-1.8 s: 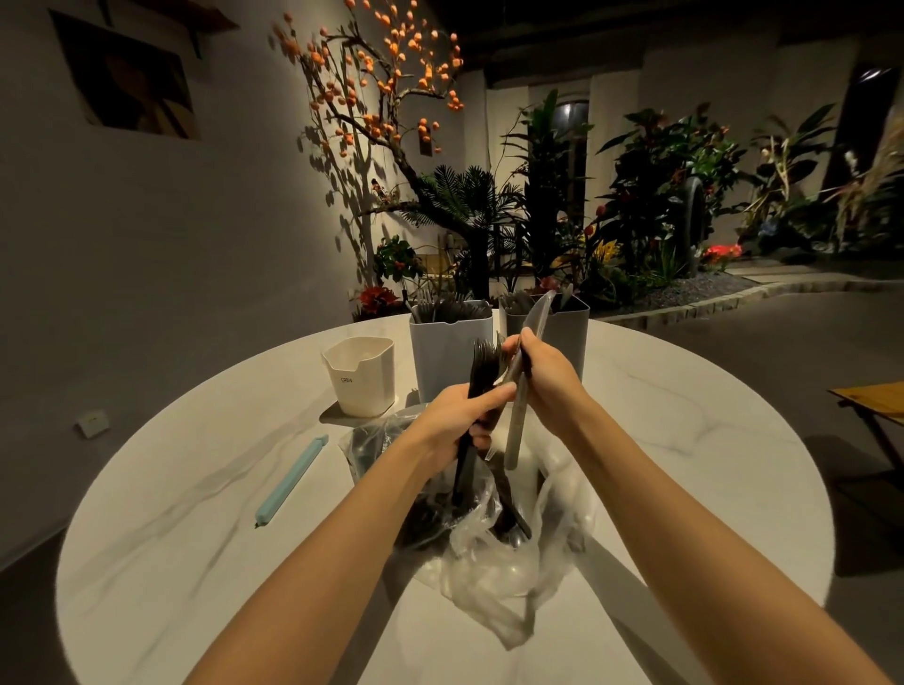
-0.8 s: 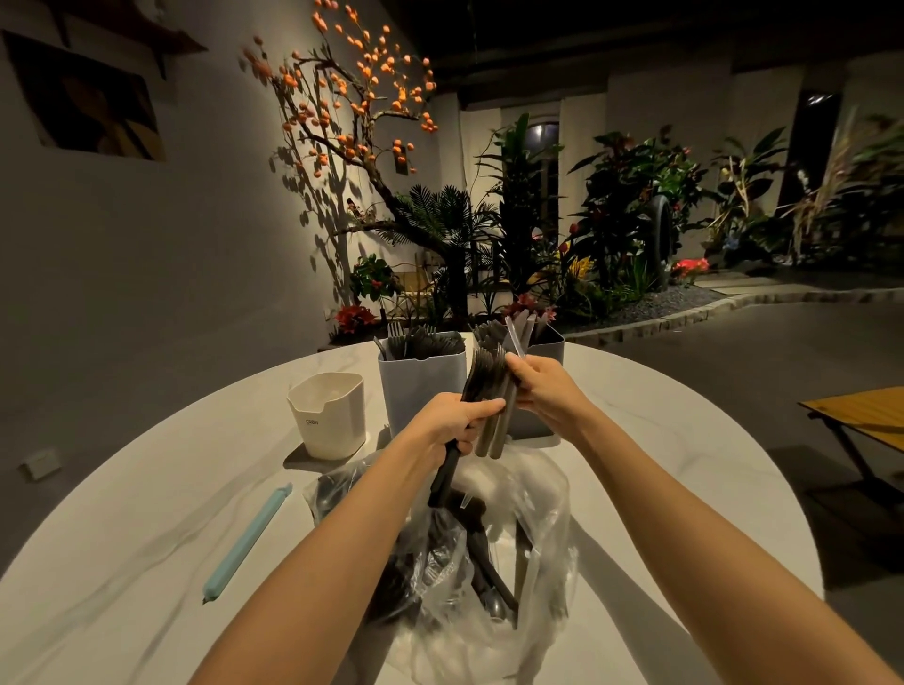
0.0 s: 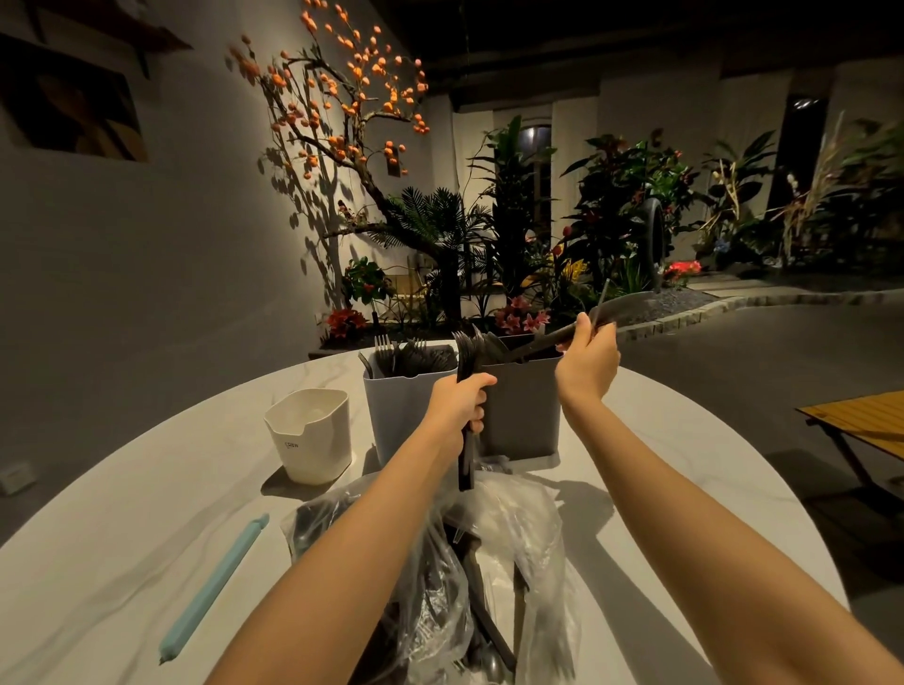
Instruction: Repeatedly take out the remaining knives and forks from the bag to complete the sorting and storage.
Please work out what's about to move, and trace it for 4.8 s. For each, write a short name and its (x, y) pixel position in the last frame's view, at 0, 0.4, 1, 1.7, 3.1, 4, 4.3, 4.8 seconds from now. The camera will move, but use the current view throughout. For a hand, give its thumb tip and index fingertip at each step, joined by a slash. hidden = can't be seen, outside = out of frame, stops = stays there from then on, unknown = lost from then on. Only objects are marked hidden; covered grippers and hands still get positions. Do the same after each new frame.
bunch of black plastic forks: (466, 403) (475, 402) (486, 405) (429, 376) (404, 358) hidden hidden hidden
bunch of gray plastic knives: (572, 331) (540, 334) (497, 347) hidden hidden hidden hidden hidden
small clear plastic utensil: (600, 304) (521, 322) (497, 333) (473, 323) (455, 339) (420, 381) (382, 397) (339, 375)
left hand: (493, 382)/(492, 384) (488, 370)/(494, 379) (490, 375)/(500, 385) (420, 352)/(430, 364) (402, 364)/(367, 324) (408, 373)/(409, 374) (368, 399)/(369, 401) (306, 427)/(310, 402)
right hand: (588, 314)/(579, 325) (539, 336)/(547, 334) (515, 330)/(507, 327) (476, 330)/(465, 358) (458, 353)/(443, 378) (425, 385)/(429, 385) (394, 377)/(392, 381) (353, 349)/(351, 355)

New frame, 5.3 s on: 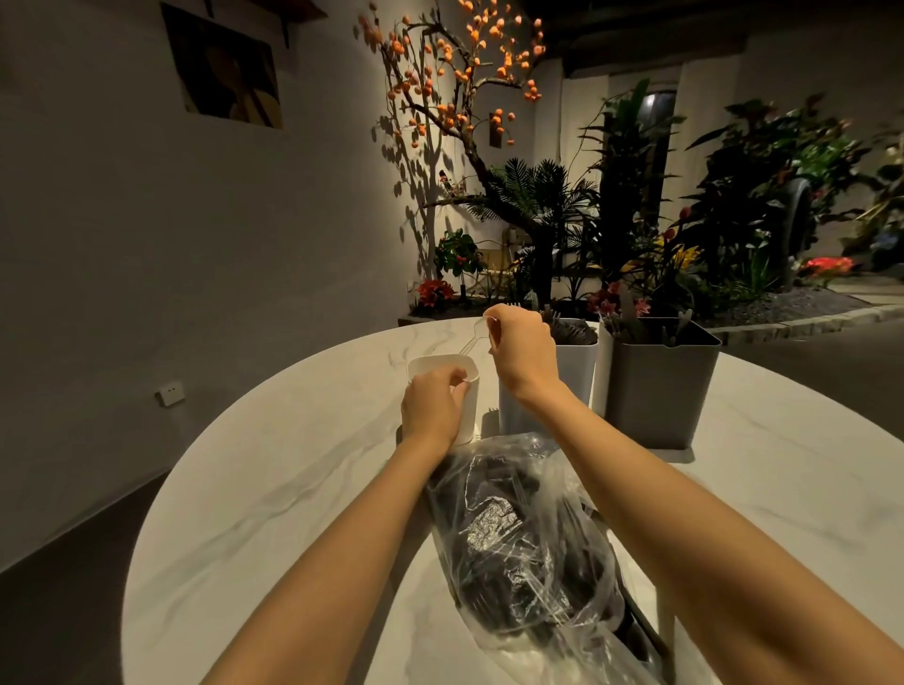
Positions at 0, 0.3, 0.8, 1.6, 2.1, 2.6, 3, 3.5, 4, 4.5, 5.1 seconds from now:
clear plastic cutlery bag: (534, 554) (534, 554) (534, 554) (534, 554) (534, 554) (574, 543) (576, 554) (574, 560) (581, 567) (584, 575) (592, 575)
small clear plastic utensil: (473, 340) (463, 349) (444, 380) hidden hidden hidden hidden hidden hidden hidden hidden
few dark plastic forks: hidden hidden hidden hidden hidden hidden (627, 562) (626, 568) (635, 549) (651, 541) (680, 562)
left hand: (466, 379)/(464, 372) (465, 389)/(416, 347) (466, 404)/(424, 362) (508, 386)/(511, 399) (585, 451)/(587, 465) (603, 510)/(603, 521) (592, 506)/(596, 522) (585, 505)/(584, 520) (589, 508)/(588, 522) (591, 510)/(585, 515) (546, 488)/(545, 465)
right hand: (504, 323)/(489, 320) (476, 337)/(474, 337) (461, 370)/(449, 364) (527, 385)/(529, 386) (600, 441)/(594, 475) (661, 548)/(663, 531) (599, 535)/(632, 559) (604, 585)/(621, 580) (597, 531)/(601, 547) (605, 528)/(614, 546) (637, 547)/(644, 566)

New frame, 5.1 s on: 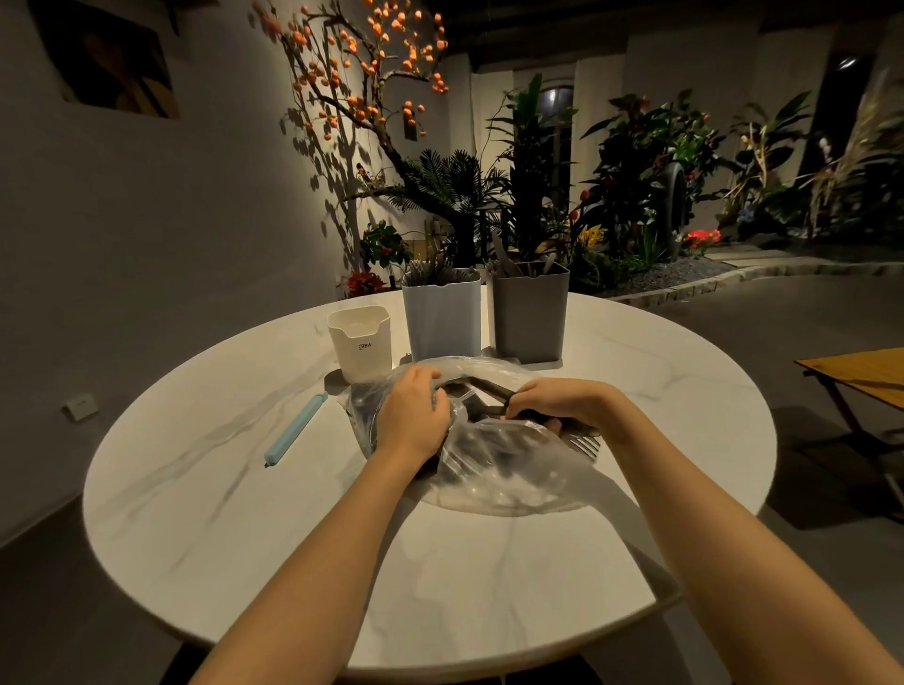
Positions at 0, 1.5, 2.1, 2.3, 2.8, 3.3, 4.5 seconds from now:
few dark plastic forks: (534, 417) (514, 401) (502, 398) (487, 392) (456, 373) (469, 378) (476, 350)
left hand: (440, 384)/(439, 370) (441, 358)/(467, 372) (480, 356)/(482, 378) (455, 355)/(462, 369) (427, 363)/(436, 372) (432, 354)/(467, 378) (489, 341)/(503, 358)
right hand: (505, 412)/(511, 425) (491, 383)/(484, 412) (479, 395)/(484, 422) (483, 403)/(479, 424) (518, 364)/(502, 375) (524, 354)/(505, 362) (492, 323)/(498, 343)

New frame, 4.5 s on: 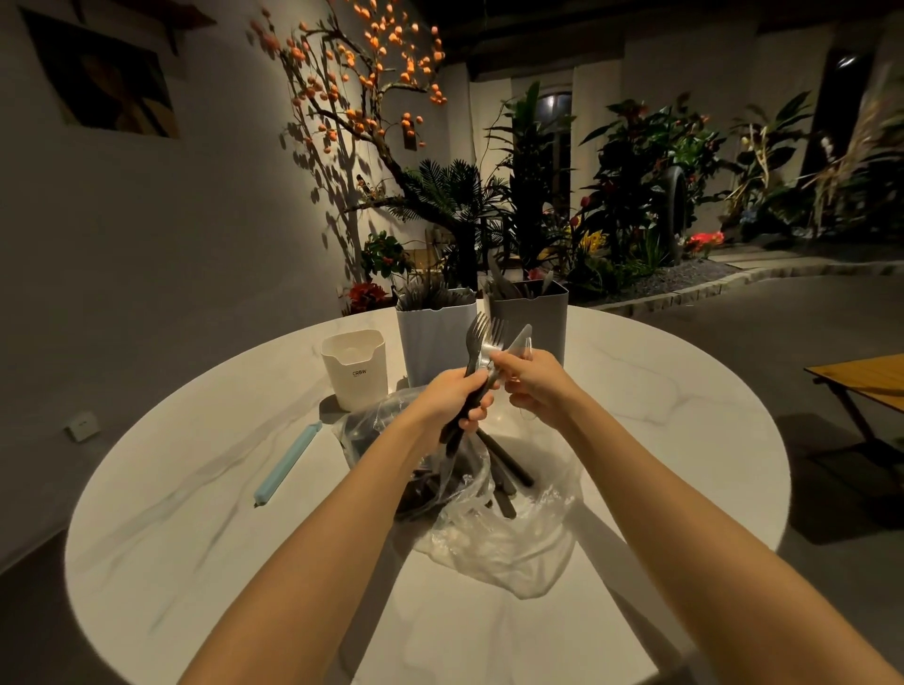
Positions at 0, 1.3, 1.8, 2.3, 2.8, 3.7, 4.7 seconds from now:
few dark plastic forks: (472, 379) (474, 297) (464, 295) (462, 297) (459, 297) (435, 291) hidden
gray plastic knife: (506, 359) (523, 267) (505, 277) hidden hidden hidden hidden
small clear plastic utensil: hidden hidden (481, 279) (500, 273) hidden hidden (420, 297)
left hand: (485, 369)/(500, 387) (483, 295)/(490, 301) (474, 291)/(481, 295) (472, 297)/(479, 298) (452, 290)/(470, 316) (410, 309)/(433, 318) (419, 280)/(423, 297)
right hand: (488, 350)/(495, 370) (531, 267)/(516, 277) (504, 272)/(510, 272) (495, 270)/(505, 265) (458, 275)/(455, 295) (441, 291)/(450, 292) (421, 311)/(429, 312)

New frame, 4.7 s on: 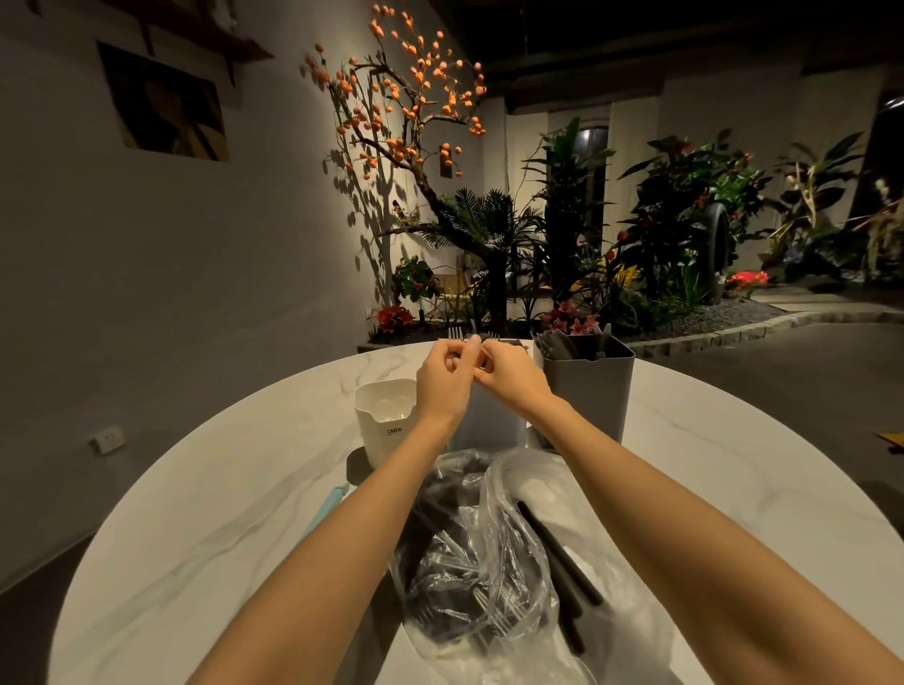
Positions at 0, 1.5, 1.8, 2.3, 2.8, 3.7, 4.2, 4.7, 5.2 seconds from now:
clear plastic cutlery bag: (520, 568) (520, 568) (520, 568) (520, 568) (520, 568) (513, 550) stops
small clear plastic utensil: (469, 353) (405, 390) (391, 401) hidden hidden hidden hidden hidden hidden
left hand: (470, 336)/(472, 353) (357, 397)/(372, 391) (351, 399)/(366, 396) (368, 387)/(384, 383) (434, 395)/(453, 413) (455, 494)/(449, 498) (495, 491)/(480, 477) (439, 503)/(436, 518) (471, 495)/(493, 503)
right hand: (468, 367)/(477, 370) (412, 369)/(418, 364) (405, 395)/(392, 393) (405, 384)/(389, 379) (448, 395)/(449, 398) (548, 500)/(562, 534) (503, 541)/(498, 532) (510, 549)/(503, 541) (478, 580)/(500, 507)

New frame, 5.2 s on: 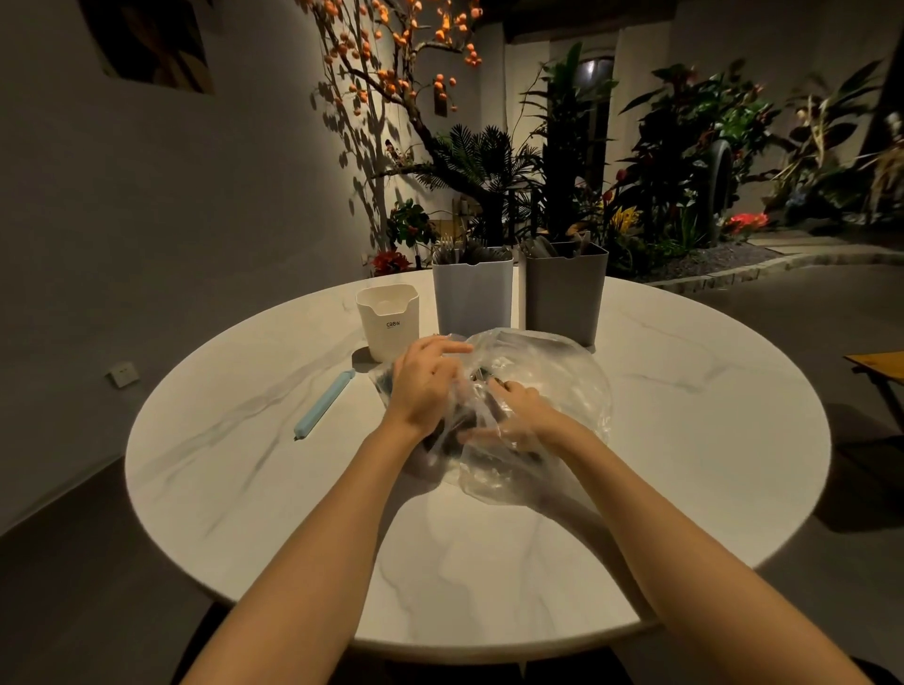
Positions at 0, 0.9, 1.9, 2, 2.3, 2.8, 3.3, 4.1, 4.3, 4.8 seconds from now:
stack of black plastic forks: hidden (477, 400) (496, 375) (495, 374) (492, 370) (486, 363) (496, 350) (518, 344) (516, 348) (497, 354)
few gray plastic knives: hidden hidden hidden hidden hidden hidden (530, 327) (563, 324) (564, 327) (544, 340)
left hand: (456, 348)/(477, 364) (453, 443)/(441, 356) (488, 392)/(486, 347) (490, 391)/(493, 348) (485, 383)/(482, 349) (476, 368)/(483, 349) (484, 364)/(488, 353) (508, 368)/(510, 362) (510, 371)/(510, 367) (505, 363)/(509, 378)
right hand: (465, 429)/(484, 380) (492, 426)/(510, 385) (499, 382)/(502, 366) (498, 380)/(500, 365) (488, 377)/(490, 358) (496, 347)/(497, 341) (483, 364)/(484, 345) (513, 345)/(504, 346) (522, 340)/(512, 344) (531, 328)/(519, 340)

